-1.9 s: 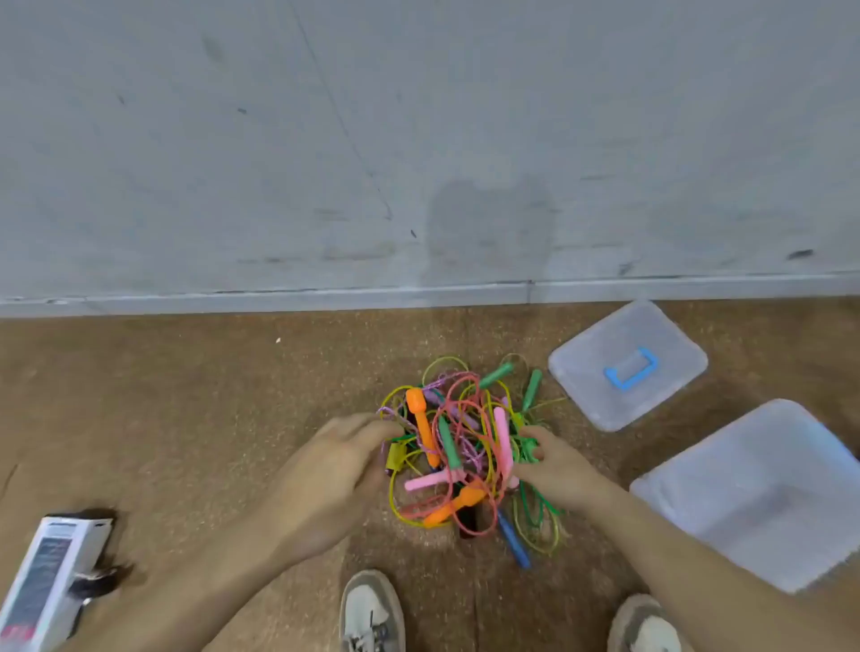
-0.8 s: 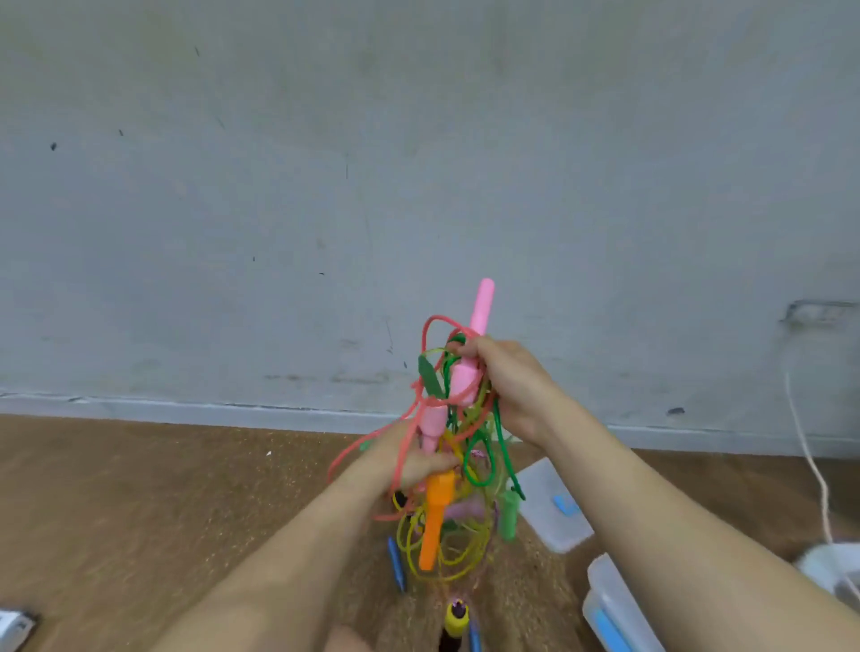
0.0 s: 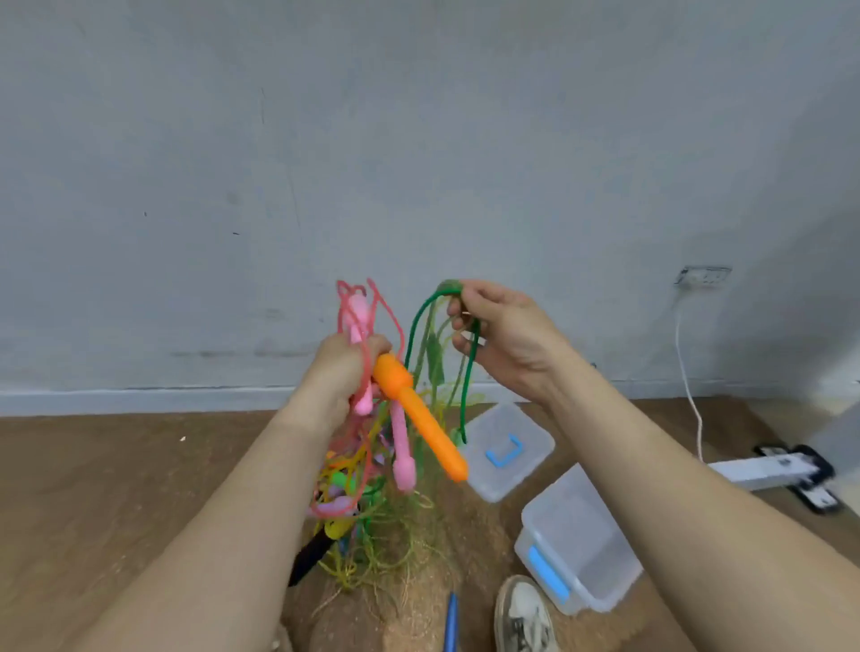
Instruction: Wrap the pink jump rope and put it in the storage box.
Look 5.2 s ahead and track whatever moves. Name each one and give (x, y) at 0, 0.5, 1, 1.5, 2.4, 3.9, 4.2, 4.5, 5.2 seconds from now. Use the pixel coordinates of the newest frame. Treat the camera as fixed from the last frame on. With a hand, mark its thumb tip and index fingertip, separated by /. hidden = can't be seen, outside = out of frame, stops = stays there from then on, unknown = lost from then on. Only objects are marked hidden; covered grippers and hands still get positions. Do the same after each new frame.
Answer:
pink jump rope: (367, 376) (375, 365) (390, 376) (353, 412) (413, 356) (459, 390) (397, 379) (387, 407) (336, 419)
tangled bunch of multicolored jump ropes: (383, 484) (418, 521) (414, 520) (397, 527) (418, 549) stops
left hand: (379, 343)/(378, 361) (387, 364)/(389, 372) (384, 315)/(406, 361) (364, 311)/(400, 339) (355, 276)/(372, 283) (431, 365)/(435, 390) (333, 306)/(354, 316) (376, 371)/(384, 384) (41, 331)/(84, 352)
right hand: (457, 293)/(447, 294) (412, 410)/(424, 359) (438, 387)/(431, 389) (435, 387)/(425, 326) (400, 341)/(390, 345) (469, 306)/(437, 330) (407, 371)/(380, 401) (377, 387)/(389, 419) (458, 449)/(484, 459)

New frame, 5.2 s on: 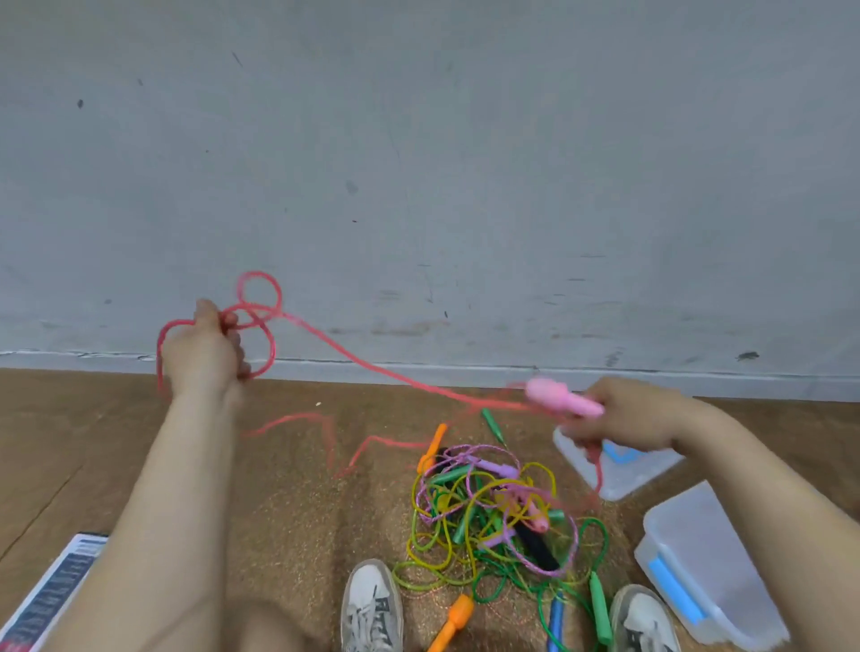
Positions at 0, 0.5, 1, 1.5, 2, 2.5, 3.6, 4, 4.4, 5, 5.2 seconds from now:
pink jump rope: (430, 390) (544, 342) (476, 434) (489, 405) (498, 387) (494, 409) (500, 417) (495, 355) (538, 347) (482, 460) (486, 469)
left hand: (207, 303)/(234, 320) (559, 418)/(561, 432) (252, 260)/(283, 255) (390, 300)/(404, 335) (458, 314)/(477, 333) (454, 329)/(464, 371) (478, 333)/(485, 348) (448, 280)/(479, 322) (506, 377)/(512, 367) (491, 435)/(496, 432) (522, 414)/(498, 434)
right hand: (560, 433)/(591, 449) (548, 252)/(546, 270) (477, 418)/(473, 448) (475, 354)/(468, 339) (475, 364)/(458, 354) (454, 402)/(460, 417) (474, 443)/(481, 466) (479, 358)/(494, 395) (512, 381)/(532, 383) (531, 461)/(523, 447) (525, 500)/(551, 478)

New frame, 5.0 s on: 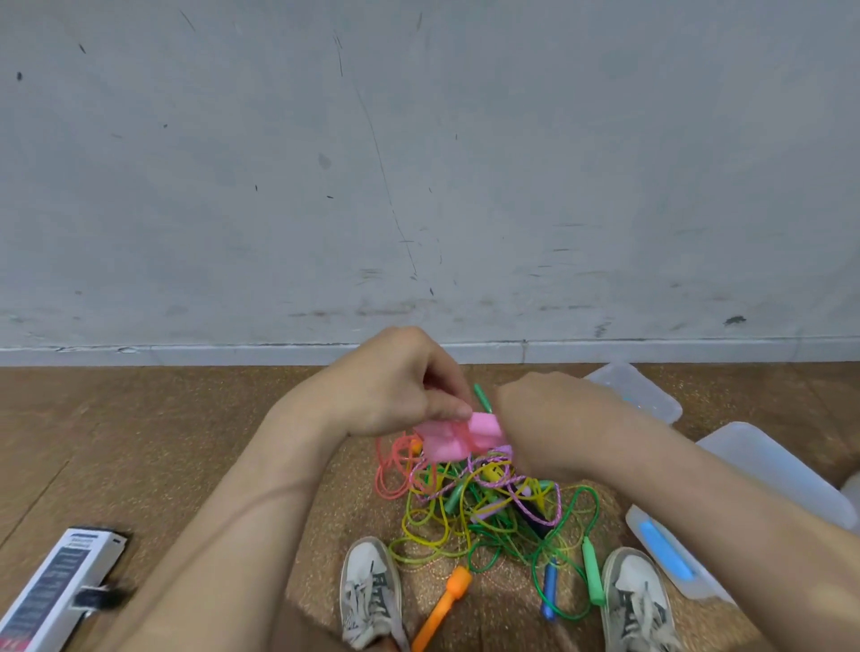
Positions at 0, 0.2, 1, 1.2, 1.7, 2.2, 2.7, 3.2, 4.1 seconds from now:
pink jump rope: (464, 437) (466, 446) (494, 303) (499, 296) (487, 285) (511, 293) (483, 353) (480, 375) (470, 405)
left hand: (471, 411)/(476, 408) (501, 388)/(477, 410) (476, 319)/(477, 333) (516, 337)/(510, 327) (479, 271)/(480, 312) (496, 329)/(477, 339) (489, 355)/(465, 396) (473, 338)/(482, 328) (511, 344)/(484, 410)
right hand: (514, 436)/(506, 421) (507, 475)/(533, 451) (478, 332)/(493, 361) (482, 322)/(495, 347) (472, 299)/(479, 333) (530, 258)/(510, 337) (484, 322)/(504, 378) (474, 344)/(491, 391) (499, 456)/(519, 467)

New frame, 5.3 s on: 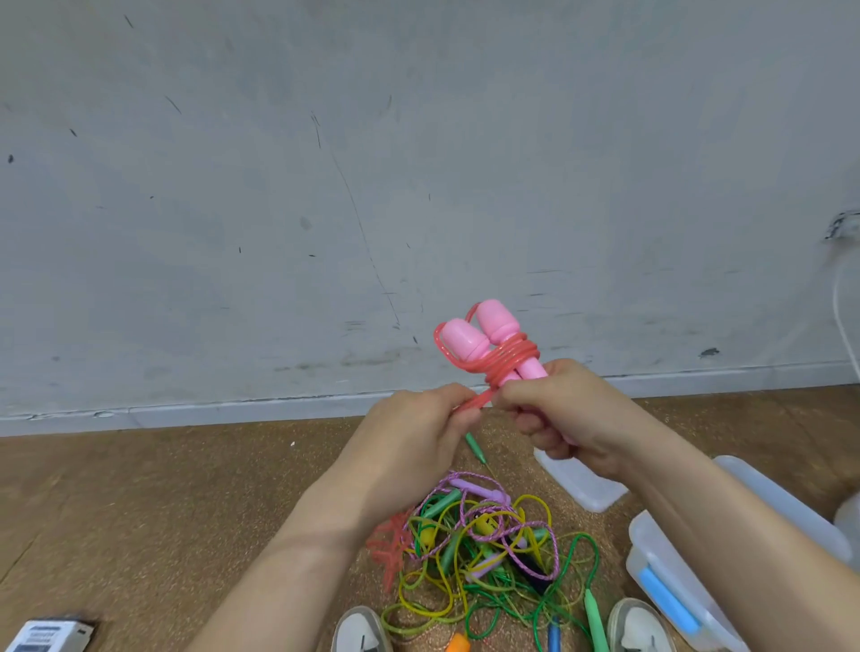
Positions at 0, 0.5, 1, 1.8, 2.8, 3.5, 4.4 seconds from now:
pink jump rope: (500, 356) (498, 363) (450, 500) (493, 361) (475, 399) (440, 506) (476, 368)
left hand: (482, 405)/(480, 410) (492, 428)/(500, 419) (473, 430)/(469, 436) (482, 387)/(472, 405) (461, 420)/(456, 419) (466, 441)/(451, 474) (473, 419)/(480, 441)
right hand: (495, 407)/(513, 408) (508, 386)/(524, 381) (483, 475)/(478, 472) (492, 421)/(526, 430) (481, 413)/(497, 403) (472, 508)/(505, 486) (477, 424)/(492, 426)

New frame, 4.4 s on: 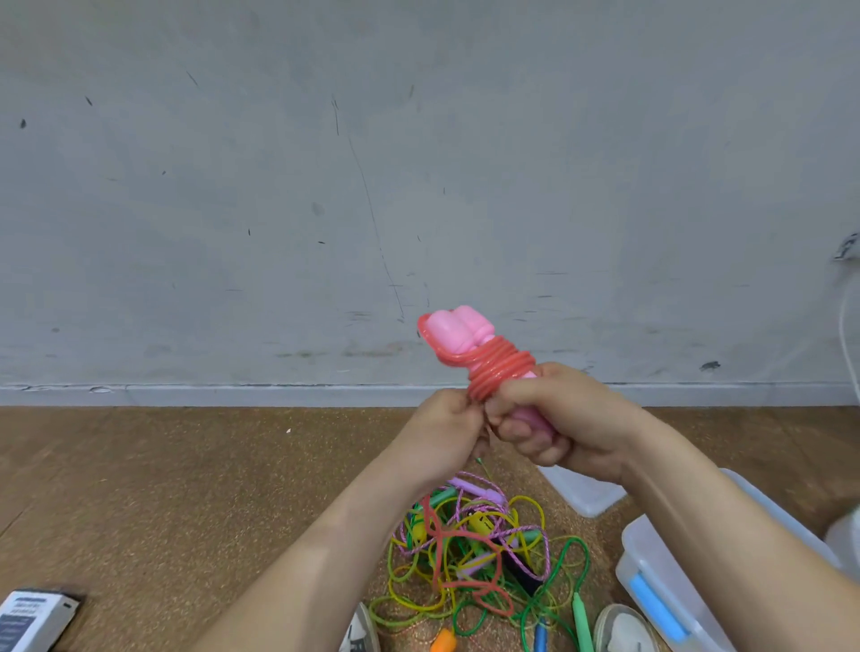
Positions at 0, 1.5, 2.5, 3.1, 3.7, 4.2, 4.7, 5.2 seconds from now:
pink jump rope: (489, 362) (453, 495) (517, 351) (498, 416) (468, 483) (499, 364) (498, 395) (492, 478)
left hand: (481, 414)/(489, 435) (491, 429)/(468, 450) (476, 393)/(475, 427) (484, 424)/(468, 409) (456, 442)/(460, 456) (466, 384)/(474, 410) (456, 468)/(465, 451) (500, 482)/(506, 417)
right hand: (488, 418)/(504, 420) (493, 485)/(511, 479) (520, 424)/(528, 407) (530, 429)/(540, 432) (495, 496)/(523, 488) (508, 421)/(530, 412) (531, 409)/(534, 407) (531, 456)/(529, 452)

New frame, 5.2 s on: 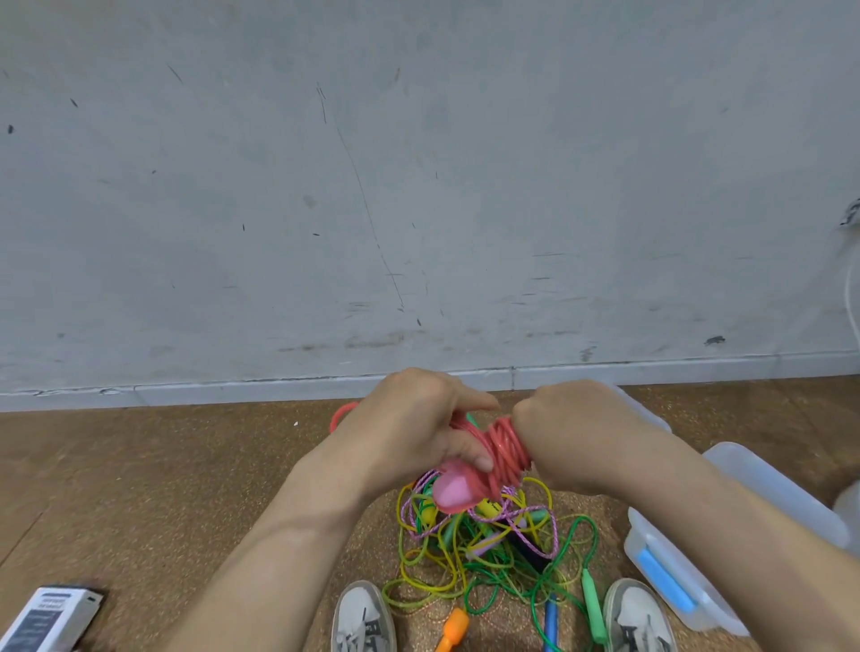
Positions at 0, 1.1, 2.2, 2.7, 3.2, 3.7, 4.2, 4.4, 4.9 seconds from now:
pink jump rope: (490, 460) (500, 417) (492, 367) (484, 371) (485, 358) (481, 360) (519, 331) (510, 333) (503, 344)
left hand: (498, 463)/(503, 399) (491, 432)/(506, 343) (452, 424)/(481, 401) (443, 341)/(447, 367) (461, 345)/(461, 378) (461, 373)/(452, 393) (407, 402)/(447, 388) (395, 362)/(427, 354) (439, 385)/(452, 396)
right hand: (529, 436)/(527, 433) (477, 410)/(480, 425) (487, 405)/(488, 370) (470, 409)/(480, 366) (464, 393)/(482, 360) (462, 394)/(476, 374) (498, 357)/(504, 350) (492, 363)/(493, 349) (483, 381)/(498, 338)

